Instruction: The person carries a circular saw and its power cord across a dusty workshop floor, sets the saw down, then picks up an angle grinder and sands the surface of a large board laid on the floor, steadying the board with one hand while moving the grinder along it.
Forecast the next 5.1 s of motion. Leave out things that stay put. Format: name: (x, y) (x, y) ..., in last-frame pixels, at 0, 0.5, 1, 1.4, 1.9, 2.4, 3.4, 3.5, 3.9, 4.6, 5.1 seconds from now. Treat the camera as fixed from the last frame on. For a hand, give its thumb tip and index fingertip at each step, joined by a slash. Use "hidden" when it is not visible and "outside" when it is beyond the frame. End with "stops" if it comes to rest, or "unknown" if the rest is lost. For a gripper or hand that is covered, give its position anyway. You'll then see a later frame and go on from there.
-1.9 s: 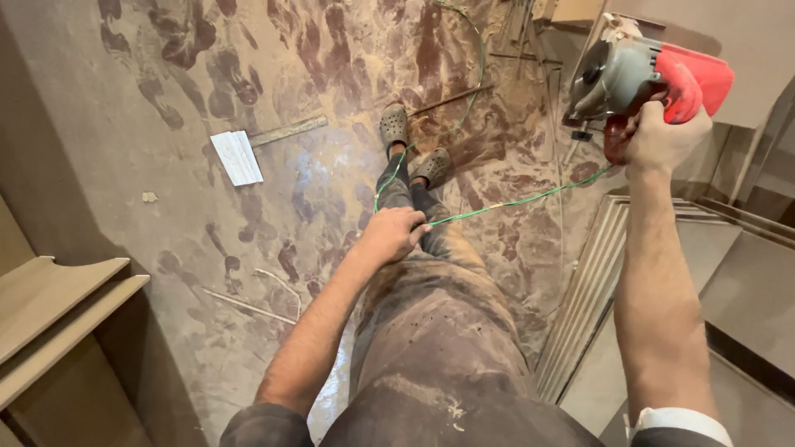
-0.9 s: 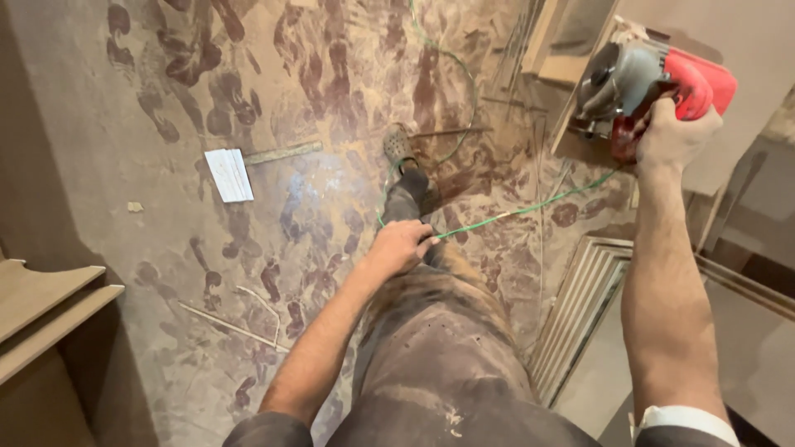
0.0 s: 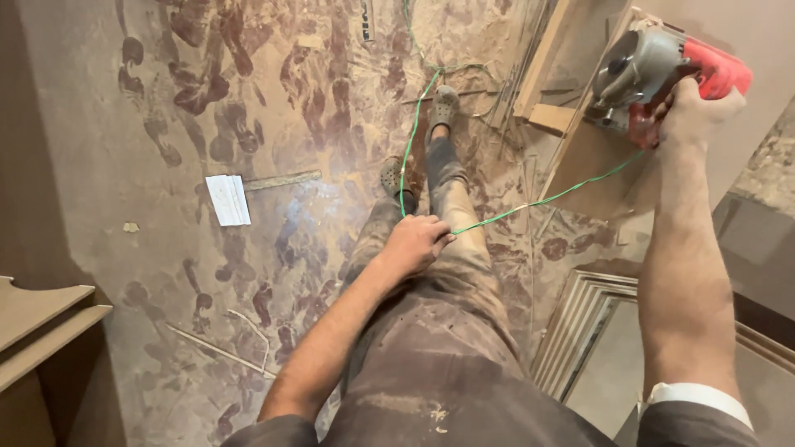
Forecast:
red and grey circular saw: (665, 76) (684, 41) outside outside outside outside outside outside outside outside outside
green power cord: (457, 232) (471, 216) (487, 189) (500, 167) (518, 129) (531, 100) (493, 86) (497, 78) (497, 44) (502, 19) (508, 7)
left hand: (452, 239)/(444, 237) (465, 222)/(458, 221) (482, 195)/(476, 195) (494, 174)/(487, 175) (511, 135)/(505, 135) (526, 105)/(516, 108) (488, 90)/(475, 93) (490, 81)/(479, 85) (487, 48)/(475, 56) (493, 21)/(478, 30) (500, 8)/(483, 22)
right hand: (687, 74)/(711, 69) (707, 43)/(706, 45) outside outside outside outside outside outside outside outside outside

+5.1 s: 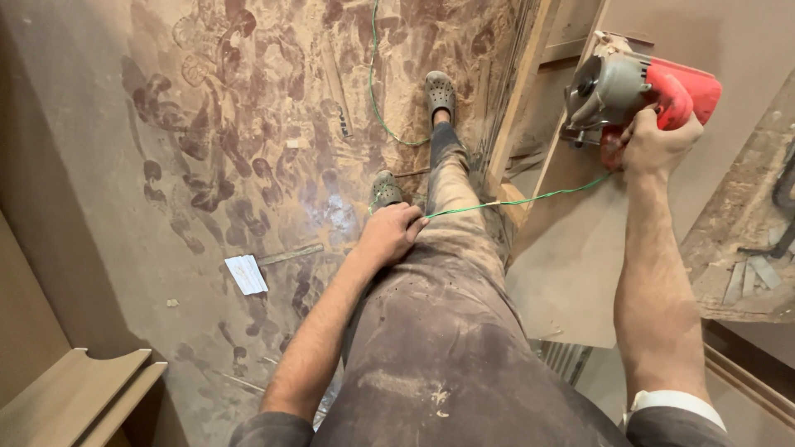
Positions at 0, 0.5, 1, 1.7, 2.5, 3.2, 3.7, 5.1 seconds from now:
red and grey circular saw: (637, 99) (643, 87) (658, 58) (684, 1) outside outside outside outside
green power cord: (434, 215) (438, 204) (446, 198) (461, 180) (475, 142) (489, 106) (504, 72) (502, 15)
left hand: (426, 220)/(417, 224) (431, 210)/(422, 213) (438, 202)/(430, 203) (454, 184)/(446, 185) (469, 149)/(462, 151) (482, 112)/(474, 116) (496, 78)/(485, 86) (492, 21)/(477, 28)
right hand: (649, 106)/(647, 93) (656, 95)/(654, 78) (669, 71)/(665, 63) (704, 10)/(699, 10) outside outside outside outside

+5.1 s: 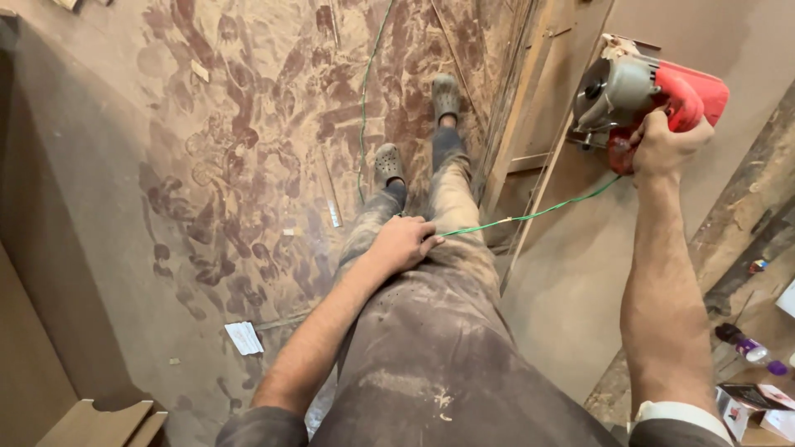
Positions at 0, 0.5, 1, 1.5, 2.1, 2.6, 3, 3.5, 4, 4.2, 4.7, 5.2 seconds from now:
red and grey circular saw: (646, 99) (647, 97) (654, 77) (670, 51) (691, 4) outside outside outside outside outside outside outside
green power cord: (448, 233) (452, 211) (454, 212) (463, 198) (474, 179) (481, 157) (486, 141) (496, 114) (511, 80) (515, 69) (530, 33) (521, 8)
left hand: (440, 241)/(430, 238) (444, 214)/(430, 216) (448, 216)/(434, 218) (455, 203)/(443, 205) (466, 185)/(453, 188) (476, 164)/(462, 167) (481, 148)/(466, 153) (491, 120)/(476, 128) (504, 86)/(488, 95) (508, 76)/(492, 85) (524, 38)/(505, 50) (511, 13)/(494, 25)
right hand: (658, 111)/(659, 96) (658, 110)/(654, 97) (669, 85)/(666, 79) (688, 61)/(683, 54) (714, 17)/(706, 13) outside outside outside outside outside outside outside

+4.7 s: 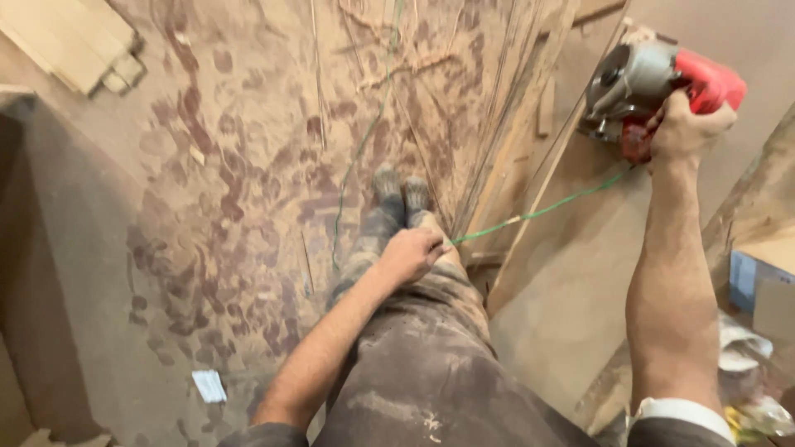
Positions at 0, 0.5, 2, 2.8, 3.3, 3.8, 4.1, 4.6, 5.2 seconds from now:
red and grey circular saw: (658, 87) (668, 78) outside outside outside outside outside outside outside
green power cord: (456, 241) (452, 216) (472, 164) (494, 127) (511, 103) (526, 76) (531, 59) (545, 30) (552, 3)
left hand: (449, 247)/(437, 247) (443, 222)/(432, 223) (466, 166)/(451, 171) (489, 130)/(474, 138) (505, 106)/(490, 115) (522, 79)/(510, 87) (526, 65)/(512, 71) (540, 37)/(528, 41) (547, 8)/(533, 15)
right hand: (680, 88)/(679, 83) (685, 76)/(682, 74) (728, 11)/outside outside outside outside outside outside outside

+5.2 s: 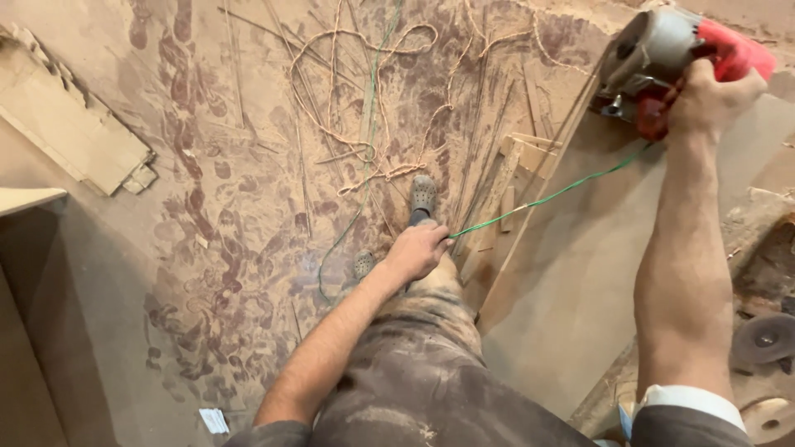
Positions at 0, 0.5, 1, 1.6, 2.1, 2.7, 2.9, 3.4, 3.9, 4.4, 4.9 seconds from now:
red and grey circular saw: (679, 62) (693, 118) (605, 267) (580, 283) (564, 189) (551, 101) (544, 103) (545, 105) (548, 110) (552, 119) (556, 124)
green power cord: (456, 235) (441, 243) (402, 166) (473, 178) outside outside outside outside outside outside outside
left hand: (451, 241)/(443, 241) (431, 249)/(419, 248) (382, 161)/(369, 154) (468, 164)/(455, 159) outside outside outside outside outside outside outside
right hand: (704, 41)/(708, 37) (731, 130)/(739, 104) (622, 303)/(612, 305) (580, 322)/(575, 323) (572, 220)/(569, 219) (550, 101)/(556, 101) (543, 106)/(543, 106) (539, 106)/(550, 111) (539, 116)/(544, 116) (544, 128)/(549, 127) (547, 133)/(546, 132)

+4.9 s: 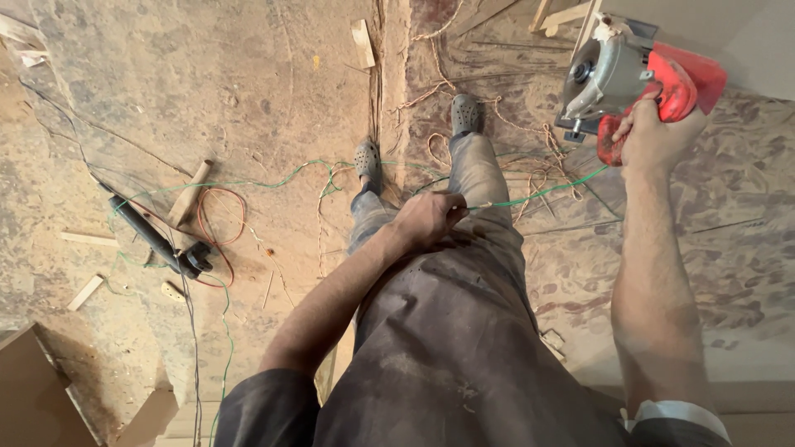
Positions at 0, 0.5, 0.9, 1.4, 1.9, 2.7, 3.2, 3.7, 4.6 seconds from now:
red and grey circular saw: (635, 84) (640, 74) (648, 64) (660, 44) (671, 12) outside outside outside outside
green power cord: (476, 207) (478, 201) (483, 196) (492, 190) (500, 177) (521, 143) (538, 120) (551, 93) (570, 61)
left hand: (465, 210)/(461, 210) (467, 207)/(465, 204) (473, 201)/(469, 199) (482, 194)/(478, 193) (490, 182)/(487, 180) (510, 150)/(510, 147) (526, 131)/(525, 127) (538, 109)/(539, 102) (557, 81)/(559, 68)
right hand: (646, 95)/(646, 97) (655, 86)/(656, 83) (662, 81)/(676, 68) (679, 53)/(688, 49) (696, 20)/(696, 9) outside outside outside outside

